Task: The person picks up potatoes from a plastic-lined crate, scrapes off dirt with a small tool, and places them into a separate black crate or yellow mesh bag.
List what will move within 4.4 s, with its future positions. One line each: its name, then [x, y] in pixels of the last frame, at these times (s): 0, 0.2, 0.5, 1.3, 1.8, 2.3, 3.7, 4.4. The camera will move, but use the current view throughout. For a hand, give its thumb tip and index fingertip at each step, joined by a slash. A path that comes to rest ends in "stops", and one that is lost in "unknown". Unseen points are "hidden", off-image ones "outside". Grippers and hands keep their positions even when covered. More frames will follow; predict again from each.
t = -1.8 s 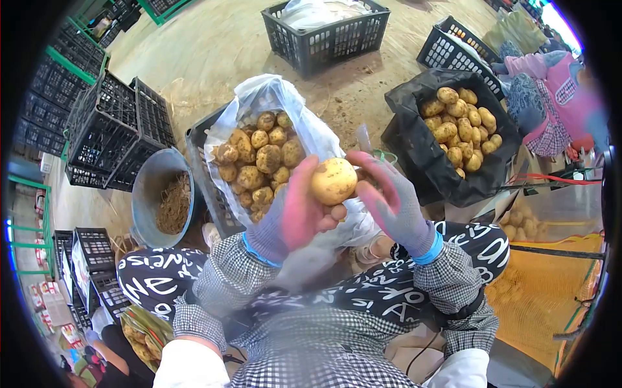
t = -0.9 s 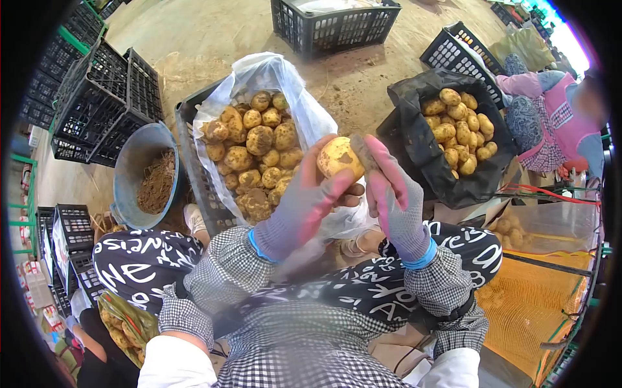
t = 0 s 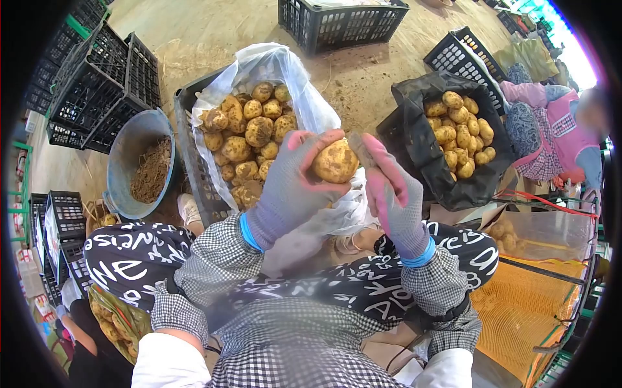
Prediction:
small round yellow potato: [334, 161] [332, 161] [333, 164] [369, 175] [486, 121] hidden hidden hidden
large muddy potato: [259, 131] [259, 131] [259, 131] [259, 131] [259, 131] [280, 130] [290, 188] [279, 181]
small metal scraping knife: [359, 148] [337, 160] [343, 157] hidden hidden [421, 136] [330, 147] [299, 172]
left hand: [341, 188]/[340, 134] [340, 190]/[339, 134] [342, 192]/[340, 138] [355, 199]/[368, 154] [283, 160]/[266, 144] [279, 132]/[267, 129] [272, 177]/[296, 165] [264, 175]/[284, 158]
right hand: [372, 174]/[364, 143] [360, 185]/[356, 151] [362, 188]/[357, 152] [370, 197]/[363, 151] [472, 162]/[457, 141] [421, 155]/[407, 137] [327, 186]/[331, 153] [316, 200]/[303, 172]

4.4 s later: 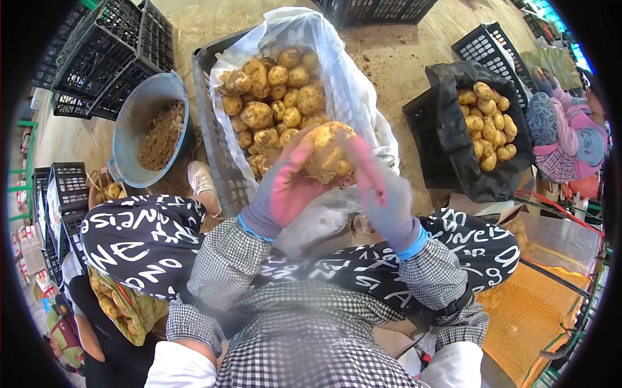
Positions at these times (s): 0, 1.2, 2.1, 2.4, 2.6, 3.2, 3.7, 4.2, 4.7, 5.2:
large muddy potato: [328, 151] [325, 142] [319, 155] [324, 152] [323, 150] [334, 148] [342, 150] [356, 152] [339, 146] [328, 148]
small metal scraping knife: [344, 144] [333, 154] [329, 163] [330, 154] [333, 148] [343, 140] [325, 159] [336, 151] [328, 160] [309, 175]
left hand: [303, 143]/[326, 126] [290, 139]/[323, 131] [296, 147]/[327, 144] [296, 144]/[328, 138] [295, 146]/[325, 140] [301, 150]/[321, 137] [302, 160]/[313, 138] [317, 170]/[317, 139] [298, 155]/[320, 138] [295, 155]/[317, 143]
right hand: [359, 178]/[350, 144] [355, 176]/[346, 151] [355, 187]/[336, 160] [348, 179]/[340, 151] [346, 181]/[340, 151] [351, 179]/[345, 146] [353, 172]/[346, 145] [362, 169]/[356, 142] [350, 187]/[342, 164] [339, 202]/[323, 173]

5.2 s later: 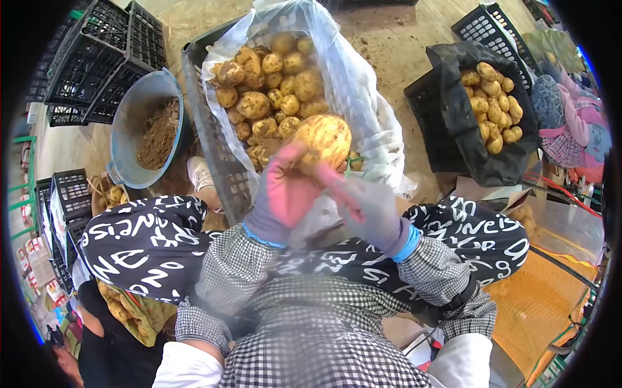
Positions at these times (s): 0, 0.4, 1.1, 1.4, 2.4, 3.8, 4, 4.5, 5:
large muddy potato: [322, 144] [320, 141] [355, 153] [372, 153] [96, 240] hidden hidden hidden hidden
oval potato with mud patch: [253, 104] [253, 104] [253, 104] [253, 104] hidden hidden [280, 100] [334, 172] [323, 184]
small metal scraping knife: [308, 167] [364, 127] [378, 102] [375, 103] hidden [485, 110] [467, 110] hidden hidden
left hand: [292, 147]/[315, 132] [310, 159]/[310, 124] [349, 180]/[333, 118] [315, 147]/[324, 121] [111, 288]/[88, 198] [262, 106]/[263, 94] [288, 121]/[275, 83] [350, 190]/[332, 140] [302, 134]/[302, 138]
right hand: [342, 194]/[322, 165] [376, 157]/[368, 135] [370, 193]/[365, 117] [389, 187]/[372, 124] [359, 121]/[343, 73] [473, 150]/[469, 125] [456, 157]/[452, 130] [336, 201]/[347, 137] [326, 217]/[327, 154]

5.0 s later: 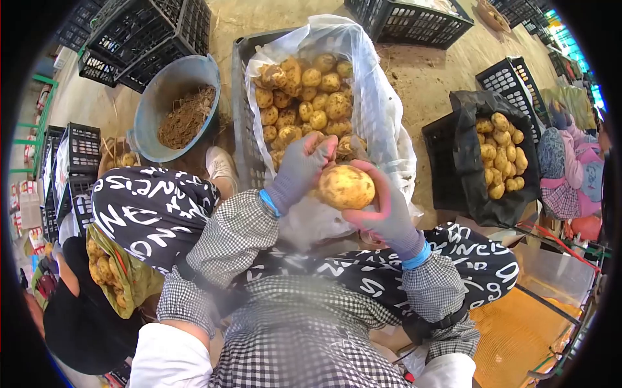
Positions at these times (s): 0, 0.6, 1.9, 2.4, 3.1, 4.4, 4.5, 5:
oval potato with mud patch: [346, 187] [384, 168] [360, 163] [356, 167] [357, 170] [353, 171] [350, 170] [392, 171]
small metal scraping knife: hidden [407, 136] [404, 138] [364, 158] [391, 148] [376, 167] [374, 169] [431, 163]
left hand: [336, 142]/[335, 146] [343, 139]/[347, 132] [363, 178]/[359, 142] [360, 189]/[357, 146] [361, 199]/[356, 141] [355, 207]/[355, 145] [356, 203]/[352, 141] [374, 196]/[372, 144]
right hand: [344, 216]/[354, 163] [376, 198]/[394, 146] [397, 184]/[401, 150] [385, 186]/[380, 160] [403, 178]/[398, 155] [370, 216]/[356, 191] [384, 206]/[384, 175] [376, 180]/[397, 151]

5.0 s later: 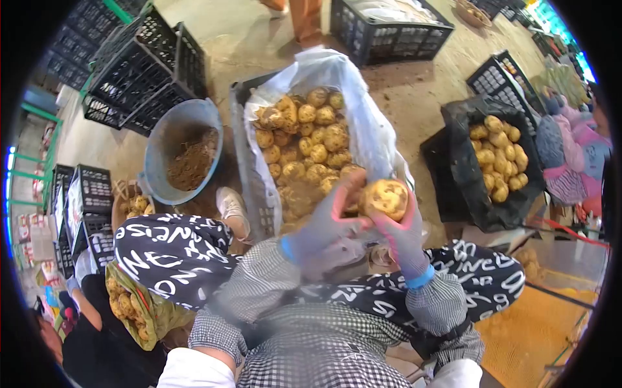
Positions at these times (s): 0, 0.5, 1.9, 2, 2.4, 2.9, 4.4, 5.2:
oval potato with mud patch: [385, 200] [438, 208] hidden hidden hidden hidden hidden hidden
small metal scraping knife: [419, 188] [470, 174] [470, 158] [464, 161] [424, 169] [382, 177] hidden hidden
left hand: [370, 225]/[366, 176] [350, 203]/[345, 186] [309, 205]/[292, 184] [309, 207]/[297, 186] [341, 200]/[360, 177] [367, 220]/[350, 169] [314, 212]/[312, 197] [367, 231]/[362, 186]
right hand: [371, 211]/[390, 179] [423, 219]/[464, 186] [466, 191]/[464, 172] [462, 196]/[461, 177] [389, 222]/[392, 192] [352, 226]/[379, 183] [519, 171]/[513, 150] [352, 217]/[380, 181]

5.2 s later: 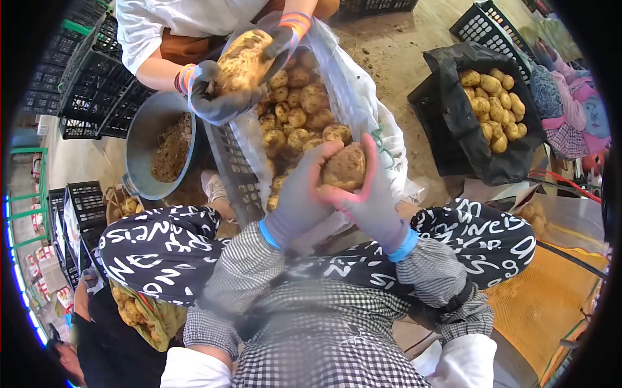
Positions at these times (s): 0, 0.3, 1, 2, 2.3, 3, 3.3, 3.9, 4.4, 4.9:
brown mud-covered potato: [343, 169] [335, 167] [329, 184] [320, 159] [321, 164] [326, 175] [316, 169] [322, 184] [315, 163] [317, 173]
small metal scraping knife: hidden hidden hidden hidden hidden [342, 142] [340, 143] [337, 144] [334, 140] [330, 135]
left hand: [351, 195]/[338, 144] [342, 199]/[329, 145] [333, 212]/[329, 161] [329, 190]/[304, 126] [315, 170]/[308, 131] [335, 201]/[321, 153] [326, 188]/[309, 142] [333, 201]/[324, 156] [331, 187]/[302, 141] [329, 192]/[314, 143]
right hand: [331, 180]/[359, 136] [324, 174]/[340, 144] [339, 154]/[333, 158] [330, 181]/[336, 126] [330, 190]/[331, 135] [343, 156]/[337, 160] [324, 165]/[335, 136] [337, 156]/[342, 155] [309, 180]/[323, 141] [326, 161]/[331, 149]

